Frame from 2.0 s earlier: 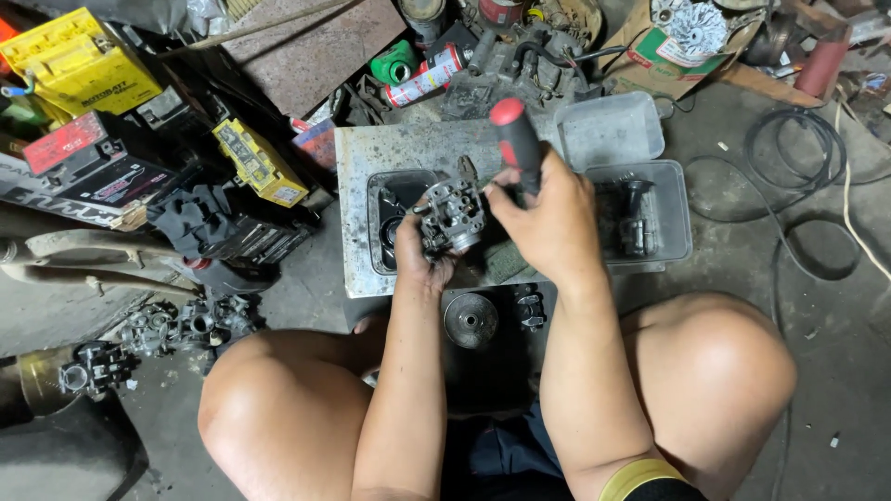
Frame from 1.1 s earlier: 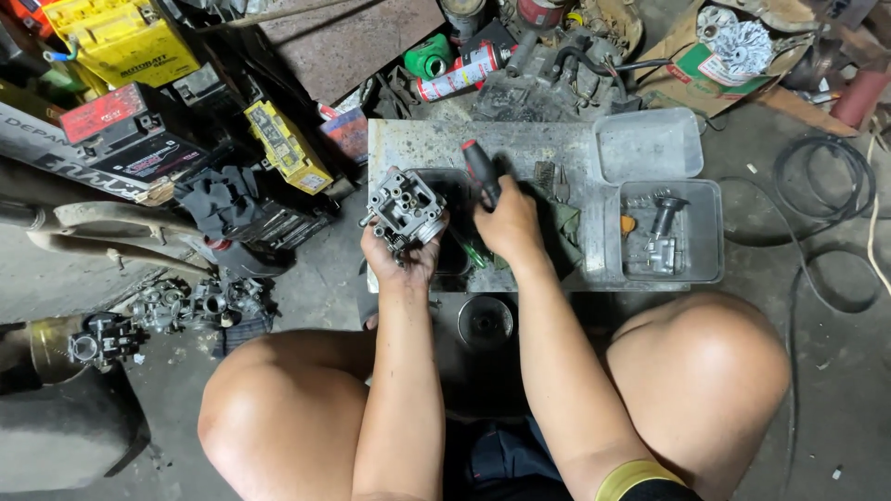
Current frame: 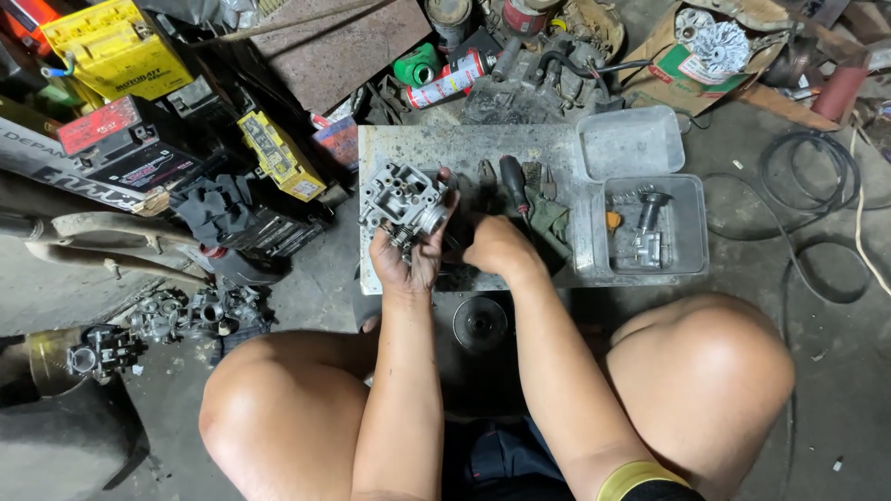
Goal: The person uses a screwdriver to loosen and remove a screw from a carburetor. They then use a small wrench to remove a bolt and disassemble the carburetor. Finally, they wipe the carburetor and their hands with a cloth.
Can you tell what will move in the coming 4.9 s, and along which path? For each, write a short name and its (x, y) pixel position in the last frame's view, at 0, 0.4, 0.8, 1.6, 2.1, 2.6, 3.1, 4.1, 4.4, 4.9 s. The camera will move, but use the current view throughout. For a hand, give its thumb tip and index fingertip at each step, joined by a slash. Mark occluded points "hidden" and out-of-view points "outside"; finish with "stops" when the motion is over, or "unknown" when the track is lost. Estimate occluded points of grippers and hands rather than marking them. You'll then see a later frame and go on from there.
silver metal carburetor body: (406, 205) (393, 207) (392, 202) (415, 195) (432, 195) (435, 195) (439, 198) (427, 215) stops
green-handled toothbrush: (457, 248) (463, 224) (474, 209) (475, 179) (478, 187) (481, 182) (483, 188) (481, 196) stops
left hand: (392, 204)/(403, 179) (381, 216)/(388, 188) (380, 214)/(386, 186) (390, 200)/(395, 182) (403, 193)/(405, 183) (405, 193)/(406, 183) (409, 195)/(407, 178) (403, 214)/(419, 203) (406, 209)/(427, 196) (412, 213)/(435, 195)
right hand: (466, 250)/(471, 243) (477, 235)/(481, 216) (493, 210)/(487, 211) (494, 189)/(481, 187) (493, 191)/(482, 193) (501, 188)/(492, 188) (503, 194)/(493, 195) (500, 200)/(486, 206) stops

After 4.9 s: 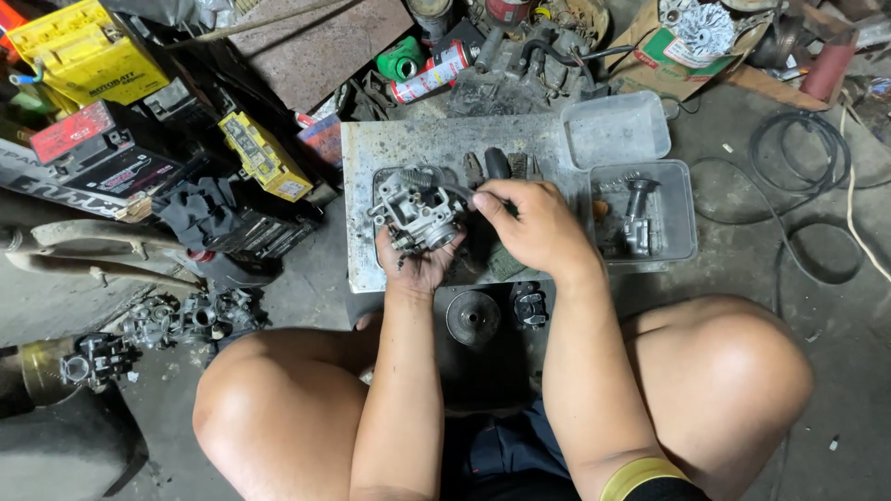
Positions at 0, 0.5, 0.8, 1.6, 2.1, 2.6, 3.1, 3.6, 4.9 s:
silver metal carburetor body: (419, 214) (421, 212) (424, 210) (433, 210) (433, 208) (429, 209) (436, 215) (425, 233) (412, 228)
green-handled toothbrush: (465, 193) (484, 187) (494, 185) (498, 189) (501, 200) (505, 198) (512, 164) (463, 218) (483, 226)
left hand: (398, 212)/(421, 192) (393, 210)/(409, 203) (393, 210)/(405, 196) (403, 196)/(412, 173) (396, 190)/(403, 169) (390, 190)/(396, 171) (409, 207)/(429, 191) (400, 210)/(461, 200) (368, 204)/(405, 178)
right hand: (482, 199)/(473, 202) (505, 197)/(504, 199) (519, 192)/(515, 196) (519, 193)/(521, 187) (526, 202)/(529, 201) (534, 202)/(536, 198) (532, 174)/(534, 177) (489, 224)/(488, 225) (518, 242)/(508, 238)

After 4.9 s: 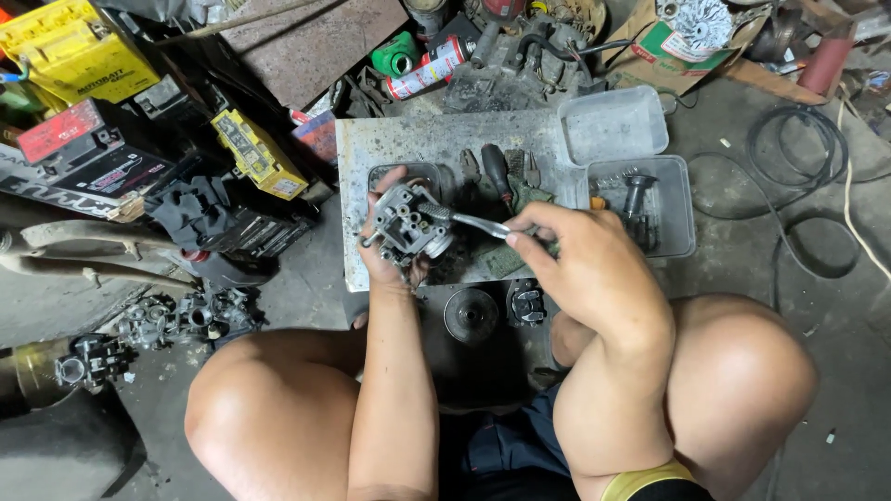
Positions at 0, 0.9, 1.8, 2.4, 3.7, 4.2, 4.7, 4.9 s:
silver metal carburetor body: (411, 224) (415, 213) (428, 215) (434, 213) (437, 212) (453, 205) stops
green-handled toothbrush: (484, 224) (504, 221) (508, 227) (506, 217) (514, 191) (507, 188) (509, 185) (515, 184)
left hand: (366, 199)/(404, 173) (362, 191)/(393, 166) (388, 184)/(416, 173) (389, 181)/(416, 172) (394, 181)/(413, 179) (419, 189)/(426, 178) (413, 183)/(442, 191) (414, 182)/(446, 191)
right hand: (521, 240)/(511, 236) (539, 234)/(533, 228) (537, 235)/(529, 229) (535, 223)/(527, 218) (545, 208)/(538, 200) (536, 206)/(532, 198) (537, 202)/(533, 193) (540, 198)/(539, 190)

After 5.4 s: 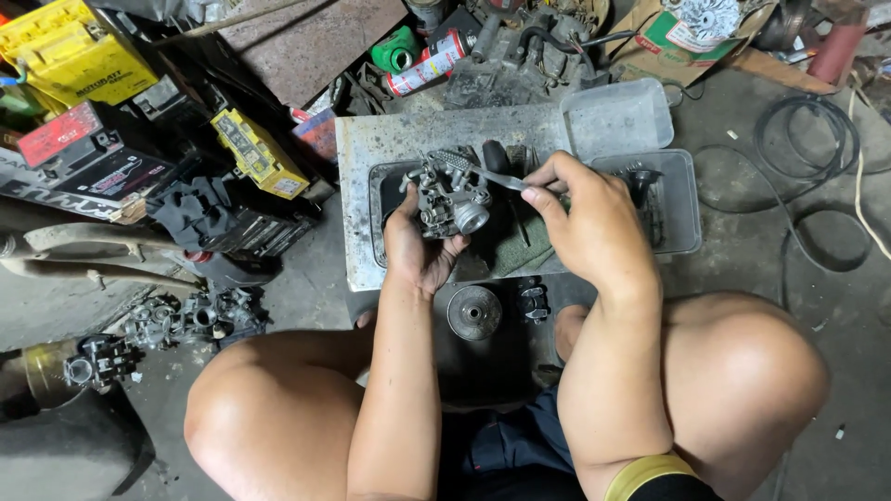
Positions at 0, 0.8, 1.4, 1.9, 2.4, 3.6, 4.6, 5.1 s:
silver metal carburetor body: (450, 199) (433, 210) (436, 222) (442, 224) (455, 225) (457, 230) (432, 221) (399, 209)
green-handled toothbrush: (503, 180) (481, 193) (480, 201) (494, 206) (495, 198) (493, 198) (502, 192) (501, 183)
left hand: (408, 181)/(442, 191) (411, 194)/(459, 195) (407, 193)/(462, 199) (420, 197)/(458, 207) (429, 191)/(455, 207) (424, 186)/(452, 205) (409, 188)/(436, 197) (376, 195)/(406, 190)
right hand: (529, 195)/(527, 189) (513, 207)/(503, 202) (515, 221)/(508, 216) (531, 216)/(521, 211) (529, 209)/(526, 200) (528, 208)/(524, 200) (540, 208)/(530, 204) (515, 204)/(507, 194)

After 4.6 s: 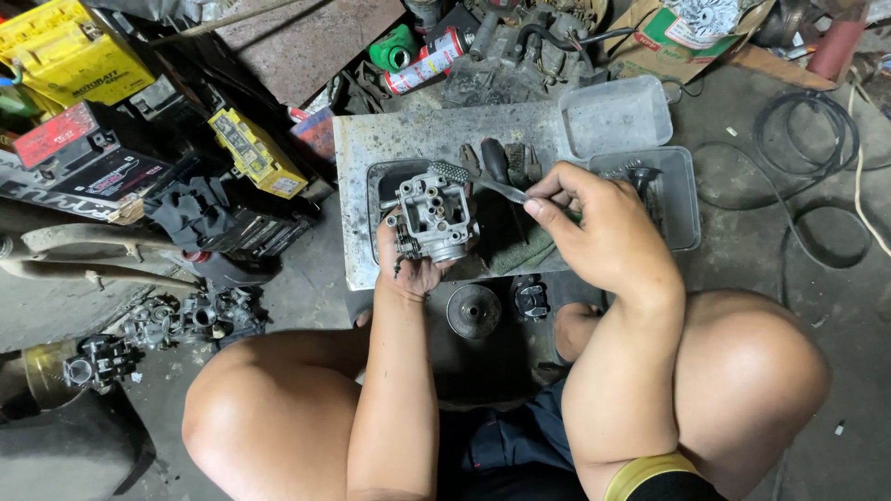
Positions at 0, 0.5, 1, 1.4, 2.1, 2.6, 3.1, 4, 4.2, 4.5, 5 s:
silver metal carburetor body: (433, 218) (400, 206) (381, 207) (378, 206) (383, 205) (389, 206) (403, 202) (427, 195) (448, 195) (474, 208) (498, 201)
red and black screwdriver: (496, 164) (496, 164) (496, 164) (496, 164) (476, 163) (451, 187) (450, 167) stops
green-handled toothbrush: (504, 189) (503, 181) (436, 245) (447, 274) stops
dirty green cloth: (518, 237) (518, 237) (518, 237) (518, 237) (518, 237) (518, 237) (515, 225) (627, 218) hidden hidden (649, 187)
left hand: (409, 185)/(437, 194) (376, 192)/(406, 187) (349, 202)/(391, 187) (351, 202)/(392, 187) (351, 199)/(397, 184) (361, 205)/(398, 190) (371, 201)/(403, 190) (397, 183)/(405, 166) (406, 180)/(417, 166) (421, 180)/(443, 170) (452, 174)/(475, 164)
right hand: (541, 206)/(531, 201) (516, 202)/(508, 191) (445, 246)/(453, 237) (496, 215)/(507, 214) (481, 230)/(486, 226) (471, 242)/(474, 237) (496, 226)/(504, 187) (533, 183)/(537, 141) (544, 184)/(535, 148) (537, 191)/(513, 160) (516, 202)/(531, 169)

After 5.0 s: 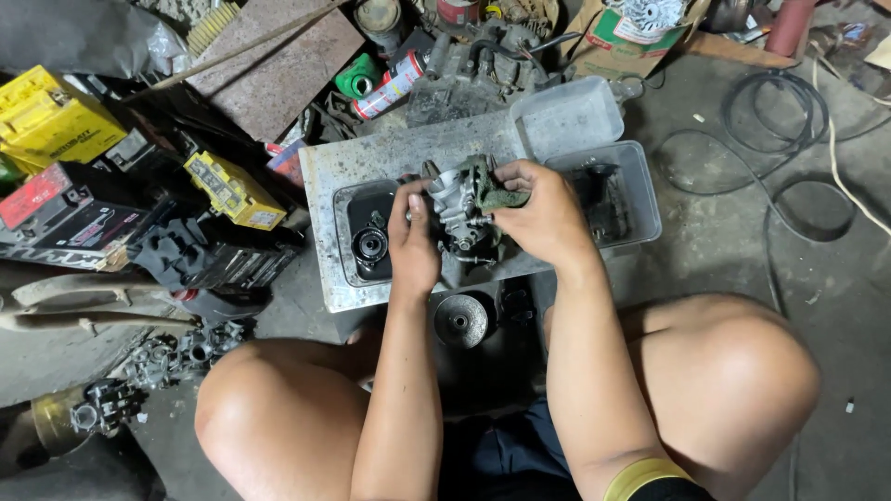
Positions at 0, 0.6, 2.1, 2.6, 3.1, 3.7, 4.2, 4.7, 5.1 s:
silver metal carburetor body: (461, 213) (455, 209) (449, 213) (436, 217) (442, 240) (451, 244) (452, 242) (455, 245) (456, 231)
dirty green cloth: (491, 193) (499, 187) (512, 189) (509, 196) hidden (462, 232) hidden (459, 191) (505, 177)
left hand: (413, 193)/(435, 180) (403, 190)/(427, 175) (392, 194)/(419, 182) (386, 193)/(414, 186) (406, 201)/(442, 189) (423, 205)/(454, 189) (414, 199)/(435, 185) (418, 202)/(435, 188) (413, 200)/(431, 176)
right hand: (480, 212)/(492, 178) (485, 202)/(486, 181) (491, 208)/(482, 177) (519, 168)/(519, 146) (493, 209)/(481, 189) (490, 227)/(477, 205) (488, 205)/(465, 185) (476, 217)/(455, 202) (484, 212)/(463, 185)

